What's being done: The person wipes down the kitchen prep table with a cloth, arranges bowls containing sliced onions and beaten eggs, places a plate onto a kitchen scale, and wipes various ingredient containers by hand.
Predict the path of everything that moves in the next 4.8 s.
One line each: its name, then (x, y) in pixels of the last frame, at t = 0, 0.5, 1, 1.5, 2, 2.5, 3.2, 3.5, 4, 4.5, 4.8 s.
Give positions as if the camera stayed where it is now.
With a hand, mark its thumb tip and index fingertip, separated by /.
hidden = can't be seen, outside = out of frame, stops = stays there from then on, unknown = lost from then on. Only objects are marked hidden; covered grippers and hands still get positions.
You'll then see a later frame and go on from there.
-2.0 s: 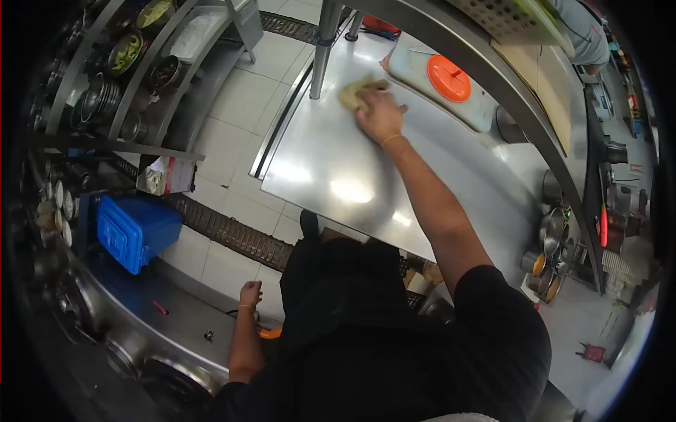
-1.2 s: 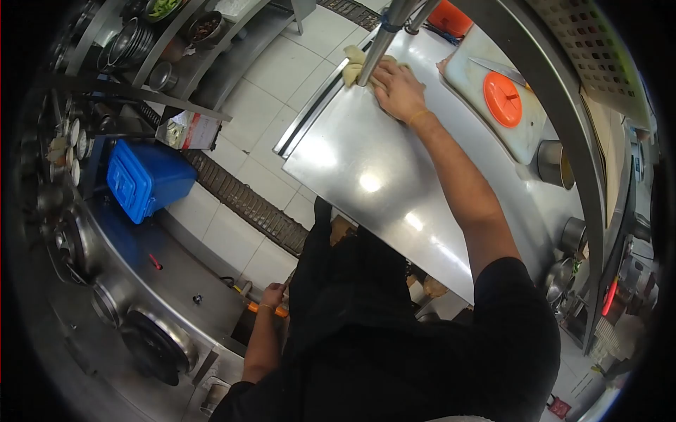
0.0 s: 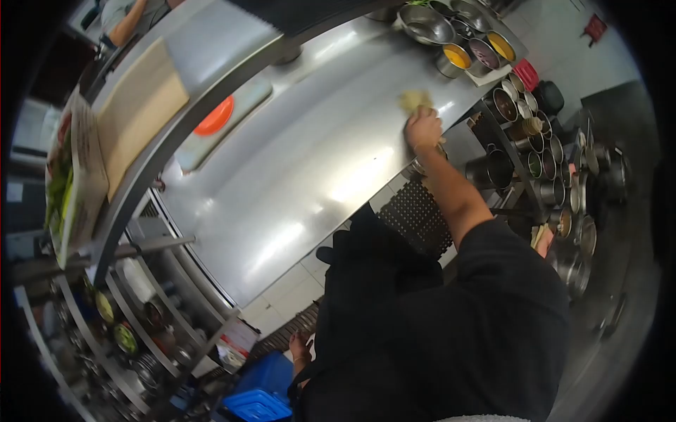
yellow wiping cloth: (415, 102) (344, 186) (420, 109) (397, 58) (255, 202) (203, 250) (205, 251) (203, 253) (212, 256) stops
shallow steel bowl: (146, 370) (146, 370) (146, 370) (146, 370) (146, 370) (146, 370) (142, 370) (137, 372) (184, 346) (321, 302) (403, 238)
left hand: (299, 330)/(301, 328) (325, 284)/(321, 281) (376, 268)/(373, 251) (353, 309)/(357, 311) (353, 345)/(345, 341) (206, 387)/(205, 386) (147, 369)/(147, 369) (138, 376)/(138, 378) (205, 362)/(198, 359) (308, 339)/(285, 316) (395, 245)/(382, 226)
right hand: (414, 115)/(421, 109) (363, 183)/(359, 180) (433, 115)/(432, 111) (396, 61)/(402, 51) (260, 234)/(254, 218) (208, 280)/(199, 268) (204, 279)/(193, 268) (204, 281)/(192, 270) (192, 300)/(185, 282) (346, 284)/(343, 275) (429, 238)/(427, 231)

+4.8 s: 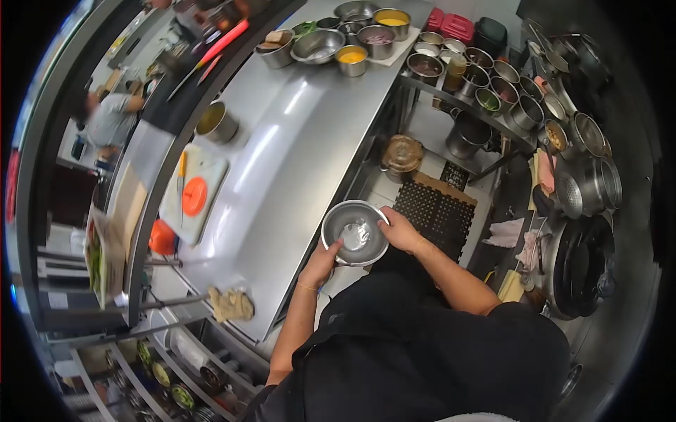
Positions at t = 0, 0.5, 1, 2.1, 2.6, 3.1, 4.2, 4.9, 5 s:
shallow steel bowl: (355, 233) (337, 163) (320, 110) (367, 56) (352, 63) (348, 73) (335, 117) stops
cylindrical steel onion container: (376, 41) (376, 41) (377, 40) (360, 30) (344, 43) (336, 41) (307, 94) (312, 89) (313, 91)
left hand: (341, 240)/(333, 230) (326, 172)/(324, 168) (308, 114)/(308, 117) (365, 57)/(358, 55) (351, 66)/(337, 65) (347, 81)/(334, 77) (297, 101)/(286, 112) (295, 96)/(297, 94) (294, 97)/(293, 97)
right hand: (379, 222)/(377, 217) (388, 101)/(384, 113) (387, 36)/(385, 53) (383, 26)/(380, 7) (372, 39)/(362, 15) (358, 38)/(353, 14) (325, 77)/(331, 80) (307, 98)/(304, 99) (325, 104)/(323, 107)

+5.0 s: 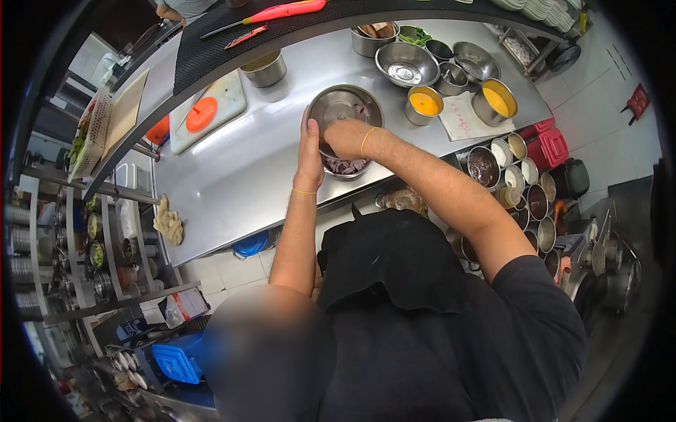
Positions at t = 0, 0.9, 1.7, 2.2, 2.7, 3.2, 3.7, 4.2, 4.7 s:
shallow steel bowl: (345, 161) (345, 161) (345, 161) (345, 161) (345, 161) (345, 161) (345, 161) (345, 161) (344, 148)
cylindrical steel onion container: (344, 119) (340, 114) (343, 109) (346, 108) (307, 104) (321, 103) (330, 101) (344, 98) (271, 100)
left hand: (308, 122)/(319, 112) (317, 116)/(303, 106) (328, 113)/(300, 96) (322, 116)/(306, 94) (299, 112)/(273, 94) (288, 112)/(299, 101) (319, 109)/(293, 89) (331, 113)/(310, 79) (257, 111)/(244, 102)
right hand: (337, 147)/(336, 145) (340, 111)/(339, 105) (340, 112)/(342, 106) (318, 124)/(327, 126) (341, 145)/(339, 142) (312, 112)/(314, 111) (338, 140)/(336, 135) (336, 116)/(328, 104) (354, 138)/(348, 126)

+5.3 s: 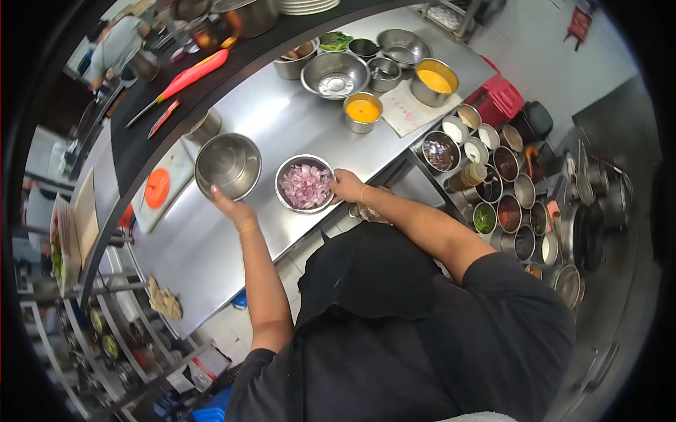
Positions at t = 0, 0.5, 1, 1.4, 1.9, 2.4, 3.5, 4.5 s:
shallow steel bowl: (306, 184) (412, 126) (405, 109) (392, 149) (268, 185) (250, 182) (254, 192) (234, 209)
cylindrical steel onion container: (228, 167) (238, 198) (265, 228) (224, 254) (192, 225) stops
large steel container of beaten eggs: (434, 82) (434, 82) (434, 82) (434, 82) (434, 82) (434, 82) (442, 71) (283, 148)
left hand: (212, 188)/(209, 176) (227, 212)/(225, 201) (254, 248)/(255, 241) (221, 274)/(223, 268) (192, 239)/(193, 245) (205, 282)/(202, 282) (245, 213)/(247, 212) (225, 229)/(226, 222)
right hand: (328, 183)/(329, 183) (425, 142)/(424, 142) (408, 127)/(406, 129) (401, 167)/(397, 167) (288, 191)/(288, 195) (368, 120)/(367, 121) (456, 88)/(458, 92) (301, 155)/(304, 156)

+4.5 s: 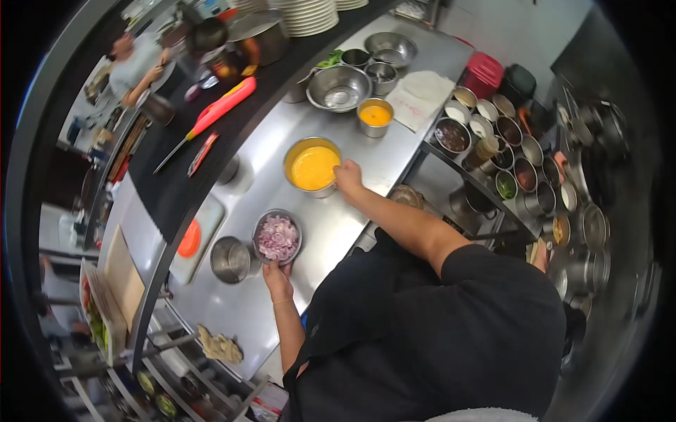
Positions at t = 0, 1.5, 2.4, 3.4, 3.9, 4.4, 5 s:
tan cloth: (229, 350) (229, 350) (229, 350) (229, 350) (229, 350) (224, 350) (210, 399)
shallow steel bowl: (277, 237) (273, 220) stops
white towel with red print: (420, 98) (426, 73) (313, 263) (280, 312) (221, 301) (232, 297) (232, 297)
left hand: (276, 257)/(274, 252) (313, 220)/(307, 219) (314, 263)/(296, 257) (270, 336)/(269, 332) (237, 320)/(227, 322) (230, 352)/(226, 358) (197, 410)/(194, 407)
right hand: (334, 169)/(337, 169) (434, 65)/(434, 61) unknown

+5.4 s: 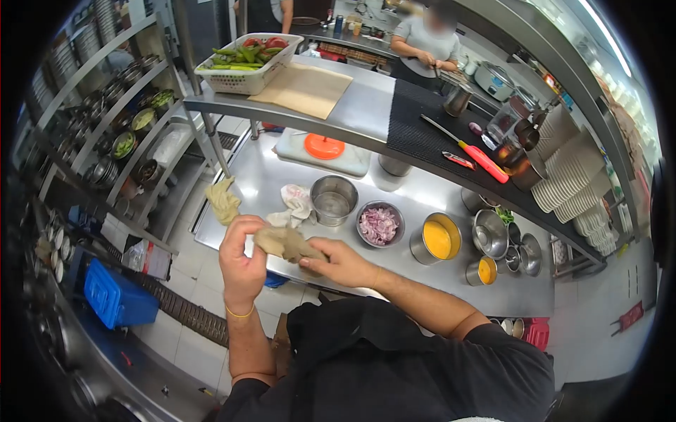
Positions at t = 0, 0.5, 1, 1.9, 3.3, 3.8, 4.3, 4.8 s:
tan cloth: (285, 244) (260, 277) (272, 283) (310, 266) (455, 259) (526, 318) (538, 290) (510, 302)
left hand: (262, 237)/(264, 230) (188, 271)/(190, 255) (148, 278)/(157, 255) (239, 284)/(234, 270) (366, 236)/(364, 231) (497, 305)/(493, 301) (527, 288)/(524, 284) (487, 315)/(490, 312)
right hand: (304, 267)/(303, 256) (332, 291)/(337, 280) (357, 270)/(353, 262) (380, 238)/(384, 226) (517, 274)/(523, 272) (559, 321)/(559, 321) (559, 295)/(559, 295) (529, 312)/(530, 310)

